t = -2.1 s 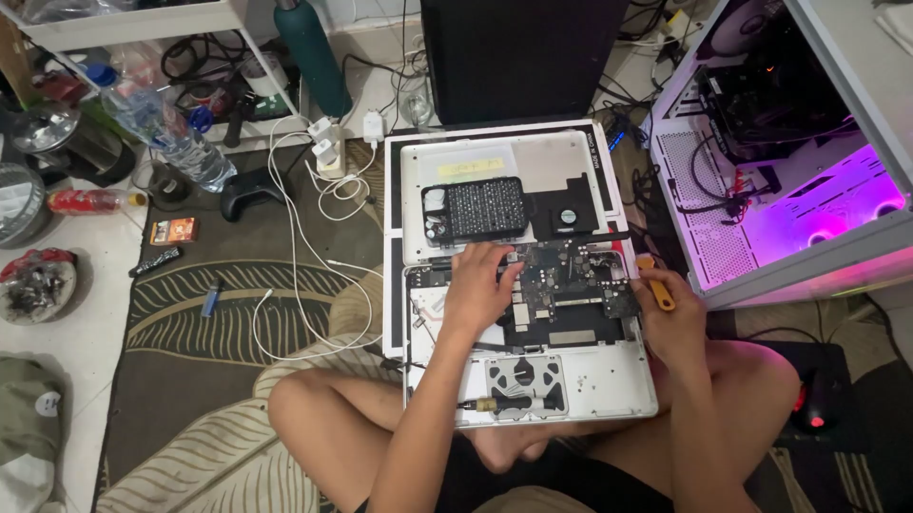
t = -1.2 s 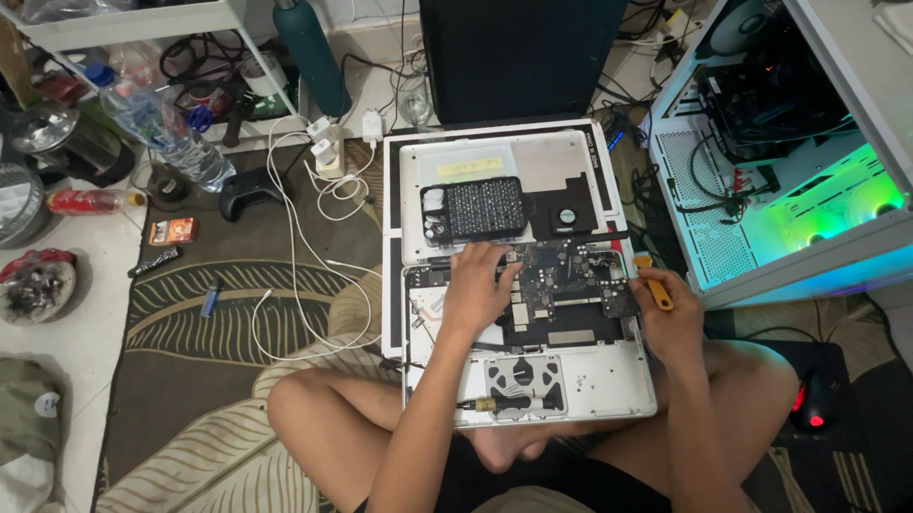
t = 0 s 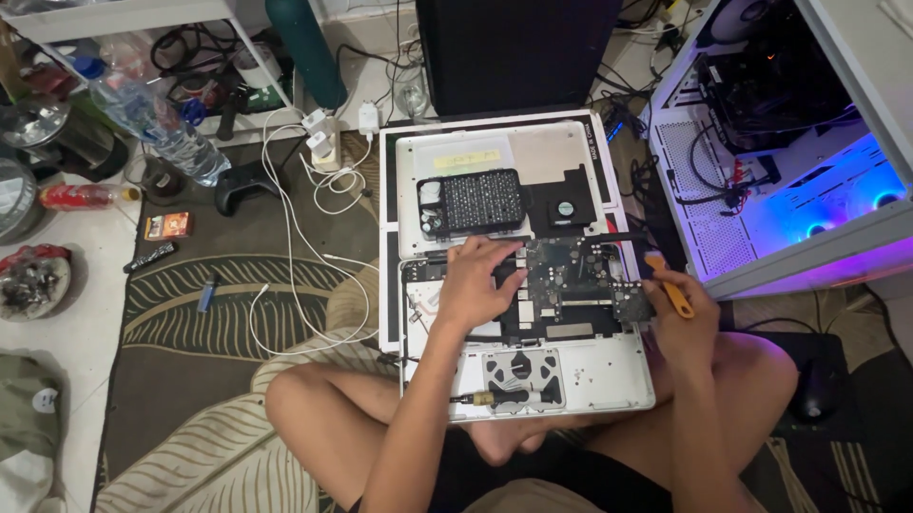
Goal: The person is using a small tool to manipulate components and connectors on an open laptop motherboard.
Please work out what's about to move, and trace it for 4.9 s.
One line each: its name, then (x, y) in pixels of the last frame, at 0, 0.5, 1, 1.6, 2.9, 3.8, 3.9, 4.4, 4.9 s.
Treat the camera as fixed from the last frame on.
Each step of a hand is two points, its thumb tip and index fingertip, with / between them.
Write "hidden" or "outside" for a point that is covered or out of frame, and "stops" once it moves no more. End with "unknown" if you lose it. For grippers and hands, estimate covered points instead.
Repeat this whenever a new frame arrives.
small orange-handled brush: (672, 288) (705, 299) (673, 290) (671, 297) (574, 285) (568, 274) stops
black laptop motherboard: (576, 282) (596, 284) (572, 284) stops
left hand: (523, 277)/(521, 249) (510, 271)/(516, 241) (496, 252)/(512, 243) (511, 259)/(517, 252) (527, 277)/(518, 259) (521, 264)/(518, 261) stops
right hand: (646, 287)/(656, 276) (686, 298)/(694, 286) (654, 281)/(666, 276) (647, 290)/(659, 286) (558, 289)/(549, 274) (559, 275)/(545, 278) (560, 270)/(545, 267) stops

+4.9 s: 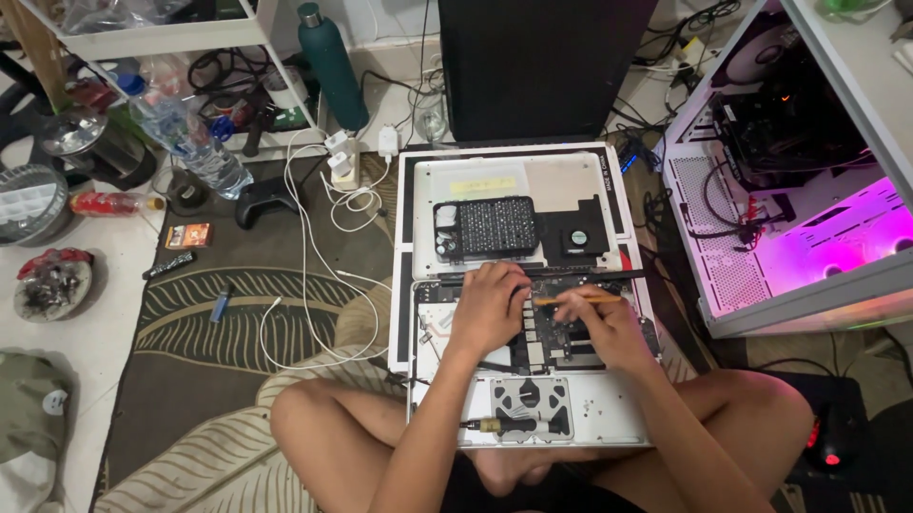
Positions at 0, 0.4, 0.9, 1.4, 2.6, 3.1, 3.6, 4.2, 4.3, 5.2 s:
small orange-handled brush: (578, 299) (577, 308) (575, 318) (580, 333) (585, 343) (586, 344) (580, 337) (578, 339) (581, 340) (567, 316)
right hand: (571, 298)/(555, 302) (573, 302)/(558, 320) (569, 312)/(559, 329) (569, 334)/(567, 353) (574, 340)/(578, 363) (574, 336)/(580, 362) (569, 333)/(564, 354) (564, 335)/(570, 364) (566, 332)/(568, 357) (552, 314)/(553, 337)

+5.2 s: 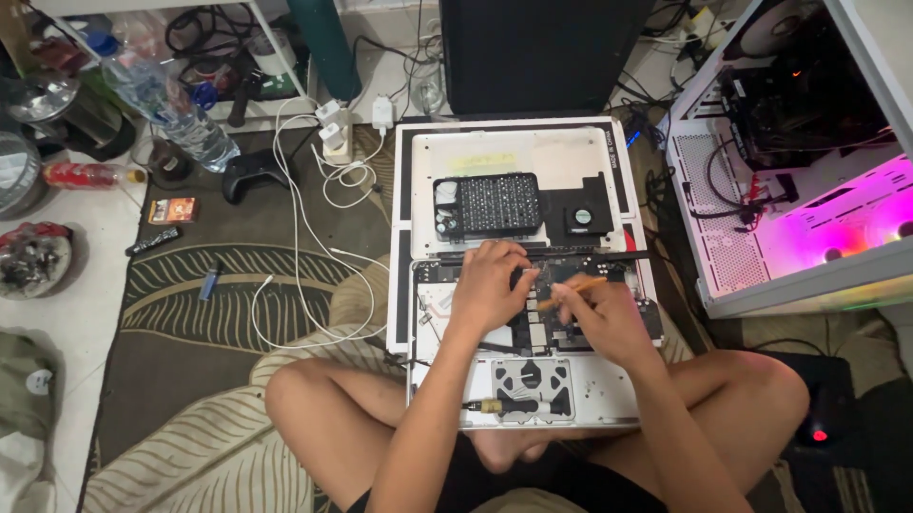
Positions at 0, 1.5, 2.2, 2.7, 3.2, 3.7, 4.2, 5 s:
small orange-handled brush: (573, 291) (558, 272) (551, 264) stops
left hand: (533, 275)/(527, 272) (541, 285)/(546, 279) (553, 280)/(551, 271) stops
right hand: (558, 289)/(559, 312) (554, 284)/(547, 271) (773, 432)/(813, 425) (803, 413)/(857, 415) (788, 401)/(848, 412) (805, 404)/(858, 398) (796, 398)/(834, 397) (791, 403)/(825, 399)

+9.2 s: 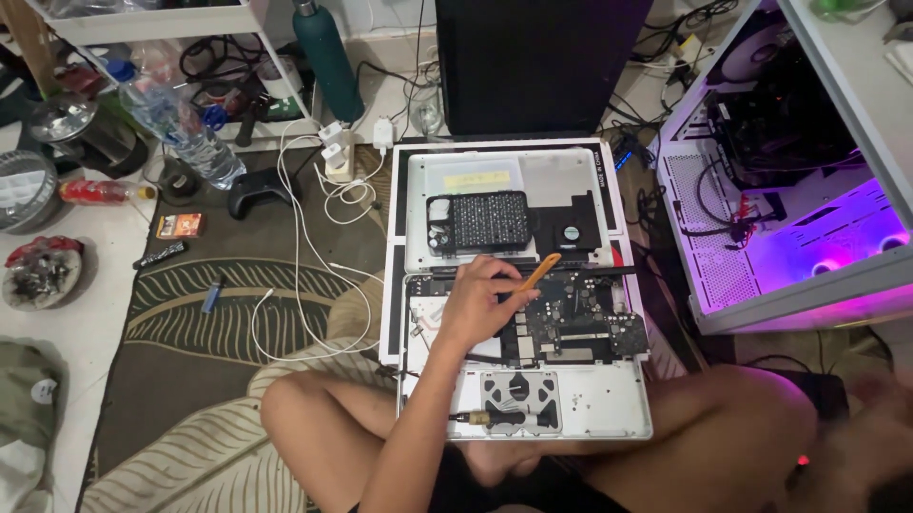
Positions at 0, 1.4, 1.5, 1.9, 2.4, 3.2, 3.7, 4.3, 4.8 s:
small orange-handled brush: (538, 275) (597, 323) (592, 310) (568, 293) (568, 289) (574, 309) (575, 304) (570, 308) (575, 299)
right hand: (848, 358)/(852, 361) (586, 328)/(579, 318) (576, 317)/(569, 312) (563, 299)/(553, 299) (557, 288)/(548, 297) (573, 306)/(563, 330) (571, 304)/(560, 327) (571, 300)/(559, 314) (580, 292)/(556, 299)

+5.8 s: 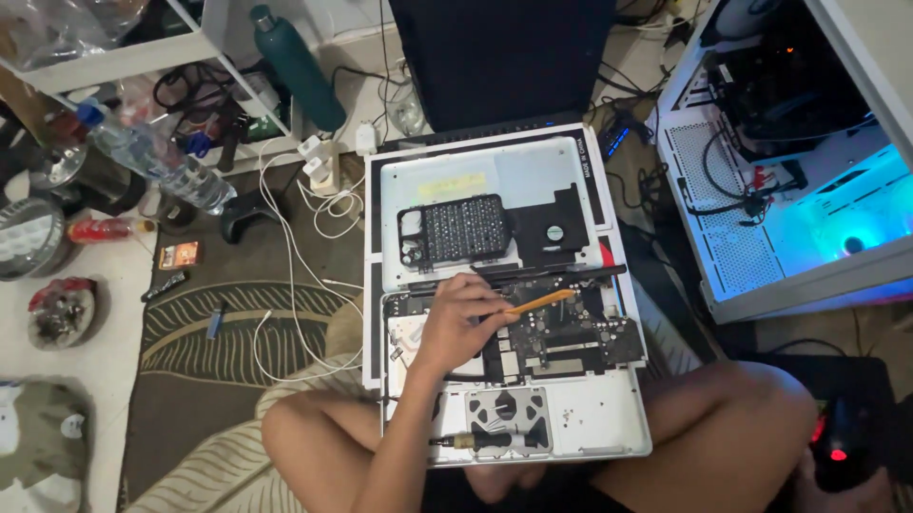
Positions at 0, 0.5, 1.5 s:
right hand: (805, 448)/(880, 468) (808, 416)/(880, 422) (810, 411)/(856, 401)

